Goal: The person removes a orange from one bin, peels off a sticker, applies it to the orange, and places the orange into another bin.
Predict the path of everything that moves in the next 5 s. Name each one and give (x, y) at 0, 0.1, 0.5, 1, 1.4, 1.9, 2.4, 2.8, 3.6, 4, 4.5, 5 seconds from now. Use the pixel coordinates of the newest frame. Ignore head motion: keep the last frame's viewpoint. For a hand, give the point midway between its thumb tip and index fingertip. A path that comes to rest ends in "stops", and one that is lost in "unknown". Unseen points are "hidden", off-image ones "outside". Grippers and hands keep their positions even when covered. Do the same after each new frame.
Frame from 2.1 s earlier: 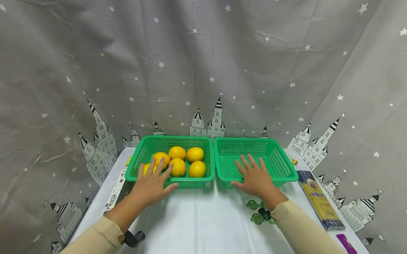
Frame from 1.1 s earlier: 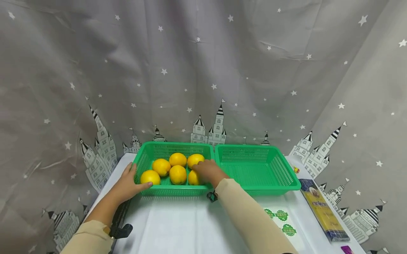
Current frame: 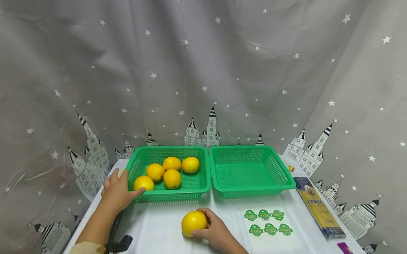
green round sticker: (251, 215) (251, 215) (251, 215) (251, 215) (251, 215) (250, 215) (234, 210) (198, 223) (196, 221) (198, 220) (196, 223) (198, 225)
left hand: (131, 177) (140, 183) (186, 215) (186, 218) (185, 218) (185, 218) (186, 220) (185, 219) (185, 214) (187, 211) (189, 215) (188, 216)
right hand: (186, 220) (186, 220) (186, 218) (224, 206) (245, 212) (247, 213) (232, 209) (196, 217) (192, 217) (191, 220) (193, 213) (192, 214)

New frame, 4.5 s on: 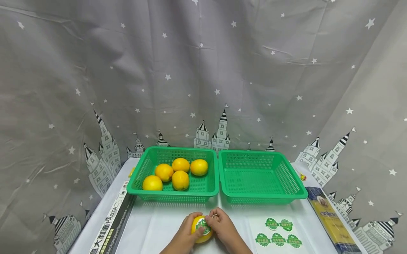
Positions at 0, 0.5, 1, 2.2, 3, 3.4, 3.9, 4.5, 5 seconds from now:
orange: (202, 229) (203, 230) (203, 230) (207, 226) (237, 188) stops
green round sticker: (203, 226) (205, 229) (204, 227) (209, 223) (238, 185) stops
left hand: (196, 218) (195, 219) (194, 218) (203, 224) (228, 186) (227, 177) (141, 176) (137, 178) (137, 178)
right hand: (200, 216) (199, 217) (199, 222) (283, 186) (281, 185) (281, 185) (282, 186) (240, 173) (179, 177)

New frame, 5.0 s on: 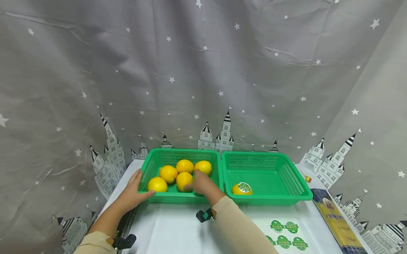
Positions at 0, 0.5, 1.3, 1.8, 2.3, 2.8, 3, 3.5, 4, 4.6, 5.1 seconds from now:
orange: (184, 181) (184, 182) (199, 233) stops
green round sticker: (269, 241) (269, 241) (269, 241) (269, 241) (269, 241) (269, 241) (267, 241) (264, 235) (216, 228) (202, 231) (205, 228)
left hand: (142, 180) (142, 180) (142, 179) (161, 203) (192, 227) (193, 227) (192, 227) (193, 228) (192, 227) (193, 227) (192, 218)
right hand: (183, 179) (181, 181) (198, 227) (199, 229) (218, 225) (259, 241) (258, 242) (259, 231) (212, 221) (198, 222) (197, 224)

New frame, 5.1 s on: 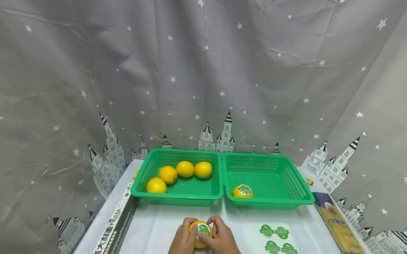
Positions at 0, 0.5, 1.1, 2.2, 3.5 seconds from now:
left hand: (190, 220) (193, 223) (192, 215) (194, 224) (202, 226)
right hand: (195, 226) (198, 221) (195, 226) (196, 222) (289, 190)

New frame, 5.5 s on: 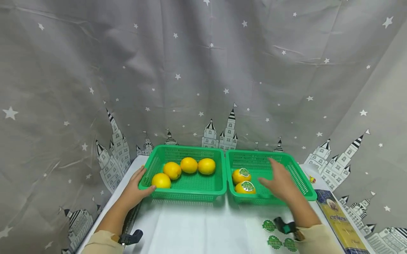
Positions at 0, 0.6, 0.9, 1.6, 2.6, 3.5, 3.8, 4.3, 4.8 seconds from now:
orange: (161, 181) (159, 181) (165, 176) (203, 227) stops
green round sticker: (269, 226) (269, 226) (269, 226) (269, 226) (269, 226) (224, 228) (208, 229) (205, 227) (206, 224)
left hand: (144, 175) (145, 176) (144, 177) (146, 176) (197, 221) (197, 223) (197, 221) (197, 221) (195, 212)

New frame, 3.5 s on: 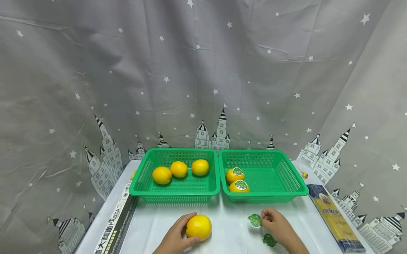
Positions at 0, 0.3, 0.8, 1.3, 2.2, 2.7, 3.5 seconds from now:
green round sticker: (219, 229) (202, 230) (199, 228) (201, 225) (199, 228) stops
left hand: (192, 225) (192, 223) (192, 223) (190, 214) (191, 215) (189, 216) (192, 224)

